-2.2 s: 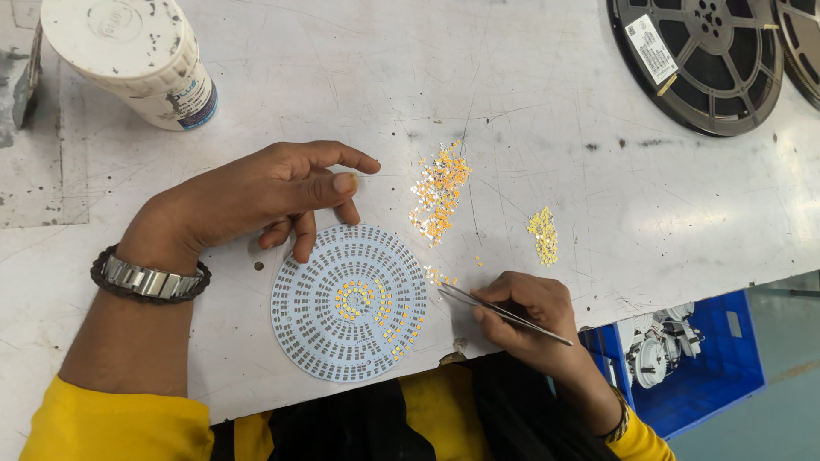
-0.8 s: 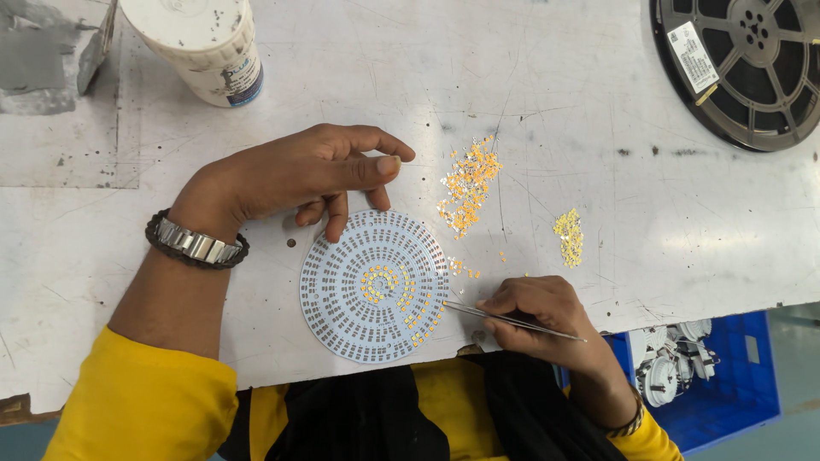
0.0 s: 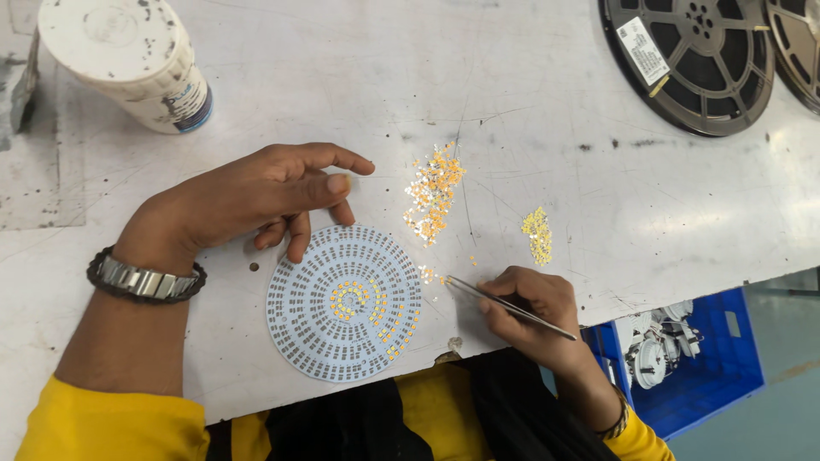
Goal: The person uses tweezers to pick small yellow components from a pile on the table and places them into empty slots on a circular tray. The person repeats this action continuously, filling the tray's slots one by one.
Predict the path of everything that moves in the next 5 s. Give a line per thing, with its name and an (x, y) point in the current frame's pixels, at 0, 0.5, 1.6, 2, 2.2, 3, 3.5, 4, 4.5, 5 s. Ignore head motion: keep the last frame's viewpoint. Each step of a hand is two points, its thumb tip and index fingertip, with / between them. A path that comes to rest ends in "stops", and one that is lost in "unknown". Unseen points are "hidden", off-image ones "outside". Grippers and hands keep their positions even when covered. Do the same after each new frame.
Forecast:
metal tweezers: (511, 307) (503, 310) (521, 319) (506, 314) (510, 325) (516, 312) (510, 312) (511, 315) (478, 327) (503, 324)
left hand: (345, 183)/(372, 169) (348, 186)/(374, 170) (368, 201)/(384, 183) (367, 200)/(384, 182) (362, 200)/(383, 183) (367, 199)/(382, 184) (362, 203)/(381, 185) (360, 206)/(384, 185) (374, 197)/(384, 181) (360, 196)/(375, 179)
right hand: (483, 302)/(489, 292) (475, 306)/(482, 296) (484, 314)/(489, 305) (479, 311)/(488, 299) (477, 324)/(483, 314) (486, 312)/(489, 301) (484, 312)/(491, 299) (482, 315)/(489, 303) (447, 335)/(454, 324) (473, 323)/(481, 312)

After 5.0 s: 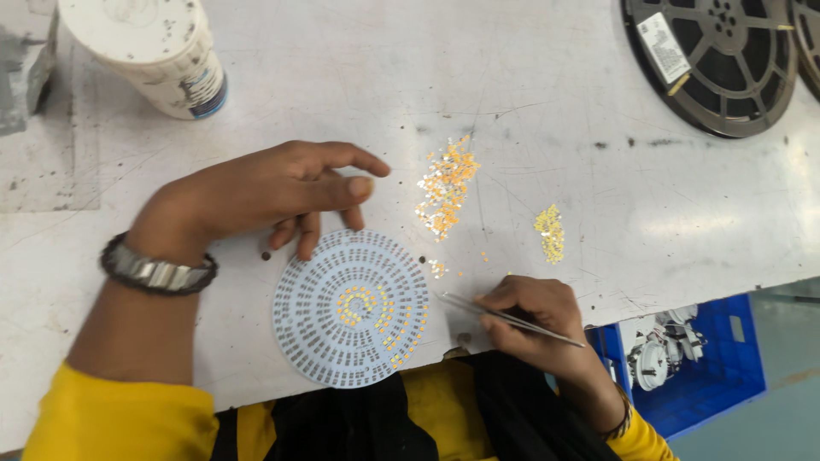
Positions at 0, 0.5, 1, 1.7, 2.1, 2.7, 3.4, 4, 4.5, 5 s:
metal tweezers: (512, 320) (610, 274) (555, 330) (533, 330) (530, 330) (467, 373) (546, 317) (539, 334) (542, 334) (480, 401)
left hand: (375, 186)/(388, 171) (348, 185)/(359, 176) (345, 183)/(360, 174) (353, 182)/(367, 172) (351, 186)/(370, 173) (371, 181)/(387, 170) (356, 188)/(375, 172) (355, 188)/(371, 172) (358, 187)/(371, 171) (363, 185)/(385, 170)
right hand: (482, 319)/(490, 308) (594, 253)/(596, 250) (528, 313)/(533, 307) (503, 318)/(514, 309) (501, 322)/(513, 310) (434, 360)/(447, 351) (519, 299)/(526, 293) (511, 321)/(522, 313) (512, 321)/(522, 310) (456, 380)/(466, 376)

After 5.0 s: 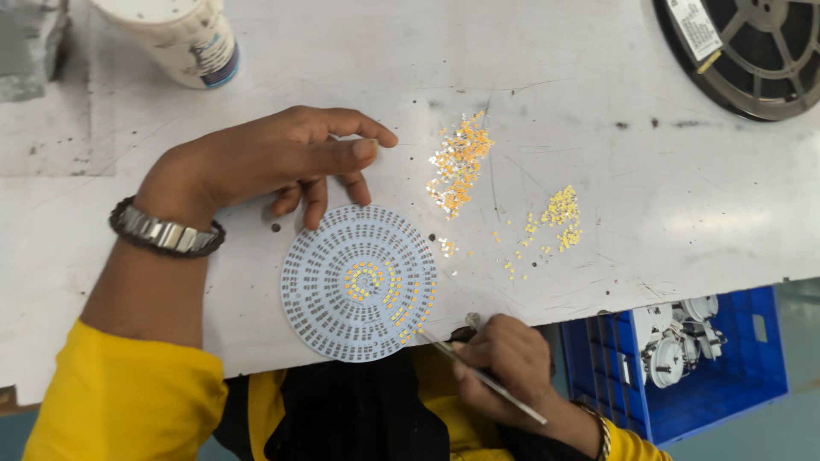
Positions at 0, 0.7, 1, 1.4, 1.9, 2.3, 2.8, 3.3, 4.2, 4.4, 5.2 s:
metal tweezers: (483, 376) (490, 378) (555, 336) (550, 337) (534, 348) (479, 370) (552, 328) (559, 326) (550, 332) (557, 328) (530, 350)
left hand: (368, 150)/(393, 141) (364, 151)/(387, 143) (363, 154)/(378, 146) (360, 155)/(376, 145) (364, 158)/(385, 147) (370, 155)/(394, 140) (362, 157)/(380, 145) (358, 155)/(374, 146) (360, 158)/(376, 147) (364, 156)/(379, 147) (368, 159)/(391, 144)
right hand: (460, 355)/(470, 352) (462, 356)/(476, 352) (528, 314)/(545, 315) (525, 316)/(538, 313) (500, 327)/(513, 325) (449, 352)/(459, 344) (521, 306)/(536, 306) (530, 307)/(542, 303) (523, 315)/(537, 310) (527, 310)/(540, 307) (493, 332)/(504, 324)

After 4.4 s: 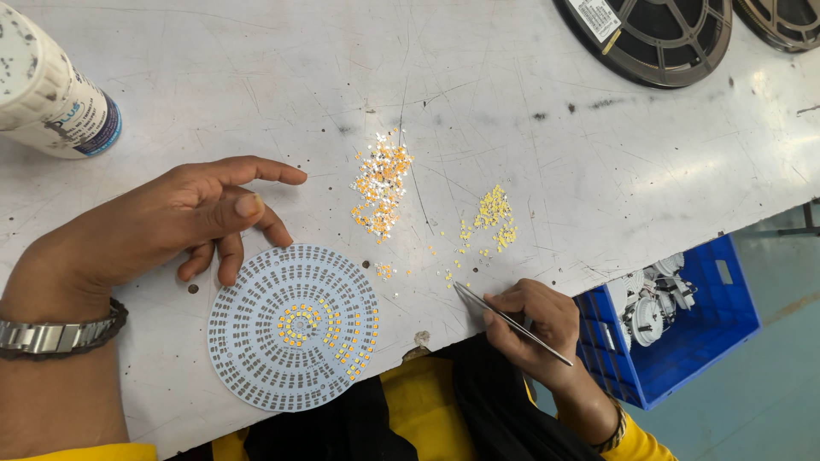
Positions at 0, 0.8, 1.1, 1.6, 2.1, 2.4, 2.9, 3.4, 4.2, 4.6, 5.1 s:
metal tweezers: (514, 324) (489, 352) (444, 370) (504, 321) (512, 319) (506, 317) (510, 316) (468, 355) (520, 311) (510, 312) (511, 316)
right hand: (483, 311)/(495, 306) (452, 341)/(461, 331) (410, 365)/(419, 352) (470, 309)/(479, 303) (482, 306)/(493, 300) (475, 309)/(487, 299) (479, 309)/(486, 299) (437, 349)/(446, 340) (488, 300)/(495, 292) (479, 305)/(490, 294) (476, 307)/(488, 298)

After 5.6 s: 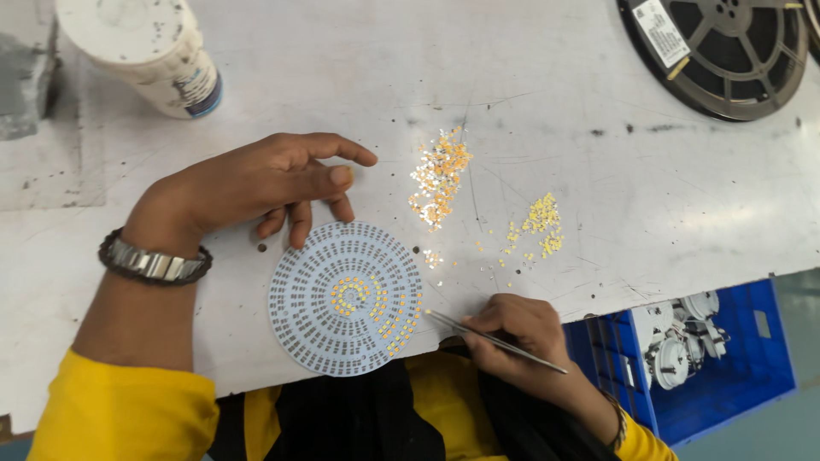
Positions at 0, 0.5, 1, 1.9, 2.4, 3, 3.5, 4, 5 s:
metal tweezers: (497, 342) (479, 343) (554, 309) (549, 307) (552, 307) (550, 305) (460, 355) (477, 354) (554, 315)
right hand: (468, 335)/(477, 327) (448, 341)/(458, 328) (530, 293)/(535, 286) (522, 297)/(528, 287) (525, 292)/(531, 285) (526, 292)/(532, 286) (432, 347)/(443, 337) (447, 345)/(458, 332) (526, 301)/(533, 293)

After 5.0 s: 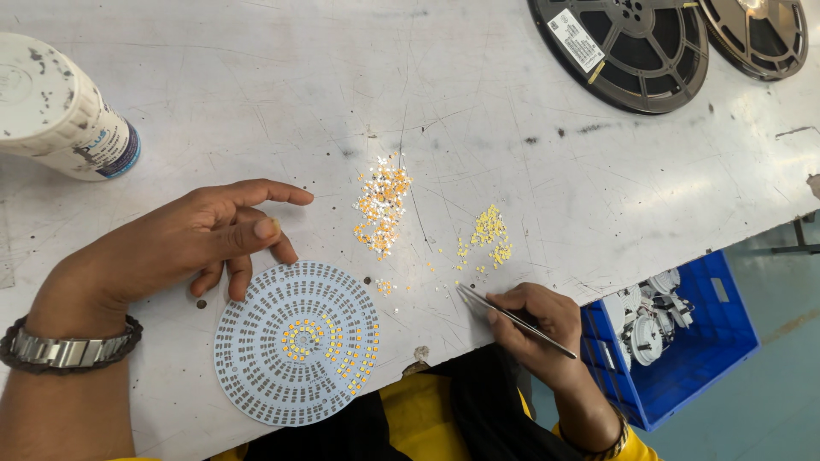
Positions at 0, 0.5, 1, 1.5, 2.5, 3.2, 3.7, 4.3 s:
metal tweezers: (518, 321) (460, 360) (432, 358) (527, 305) (528, 329) (434, 337) (504, 316) (519, 301)
right hand: (490, 311)/(495, 302) (430, 355)/(435, 343) (404, 362)/(407, 344) (501, 296)/(502, 288) (500, 326)/(510, 318) (404, 348)/(402, 332) (477, 315)/(477, 304) (491, 298)/(494, 286)

